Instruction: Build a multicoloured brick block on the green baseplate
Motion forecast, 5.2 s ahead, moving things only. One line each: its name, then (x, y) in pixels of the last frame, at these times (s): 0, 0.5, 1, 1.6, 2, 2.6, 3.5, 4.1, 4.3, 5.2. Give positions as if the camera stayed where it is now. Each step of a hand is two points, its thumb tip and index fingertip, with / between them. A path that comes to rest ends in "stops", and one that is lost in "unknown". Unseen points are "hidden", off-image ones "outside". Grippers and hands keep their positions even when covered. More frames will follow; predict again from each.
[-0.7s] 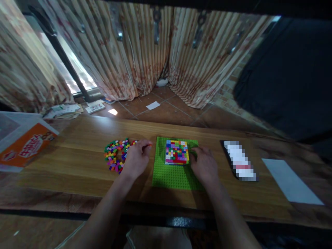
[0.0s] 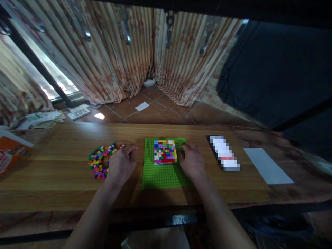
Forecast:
small purple brick: hidden hidden hidden hidden (140, 151) (154, 151) stops
left hand: (134, 151)/(138, 150) (131, 156)/(133, 156) (128, 156)/(133, 155) (131, 156)/(134, 159) (140, 152)/(141, 154) (151, 155)/(153, 151) (154, 156)/(156, 154) (155, 151)/(155, 154) (154, 151)/(155, 154) (129, 156)/(134, 157)

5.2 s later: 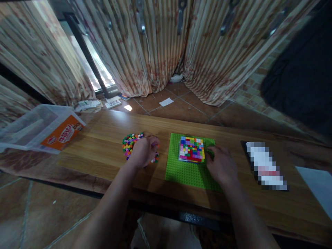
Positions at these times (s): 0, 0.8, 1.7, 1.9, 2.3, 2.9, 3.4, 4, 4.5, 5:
small pale brick: hidden hidden hidden hidden hidden hidden hidden hidden (167, 149) (179, 151)
left hand: (156, 146)/(160, 147) (181, 153)/(186, 155) (184, 153)/(188, 152) (185, 149)/(183, 148) (186, 150)/(182, 149) (186, 149)/(182, 149) (162, 143)/(163, 143) (154, 157)/(161, 158) (165, 151)/(170, 152) (176, 152)/(182, 151)

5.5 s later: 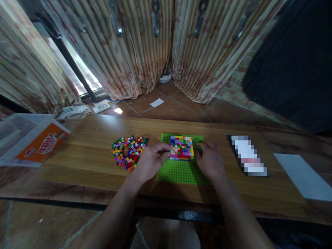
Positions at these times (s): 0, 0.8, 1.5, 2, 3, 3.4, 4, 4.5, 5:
small pink brick: hidden hidden hidden hidden hidden hidden hidden (152, 155) (169, 150)
left hand: (170, 154)/(173, 152) (170, 152)/(178, 151) (172, 152)/(175, 147) (169, 149)/(172, 142) (178, 148)/(171, 143) (177, 148)/(171, 143) (149, 159)/(150, 158) (149, 158)/(152, 161) (168, 152)/(170, 153)

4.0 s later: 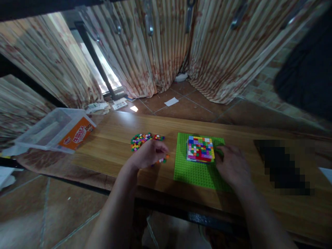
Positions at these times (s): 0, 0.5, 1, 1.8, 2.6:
small pink brick: hidden (169, 153) (189, 150) stops
left hand: (167, 156)/(168, 156) (166, 156)/(168, 159) (187, 151)/(190, 153) (189, 153)/(192, 153) (191, 147)/(190, 151)

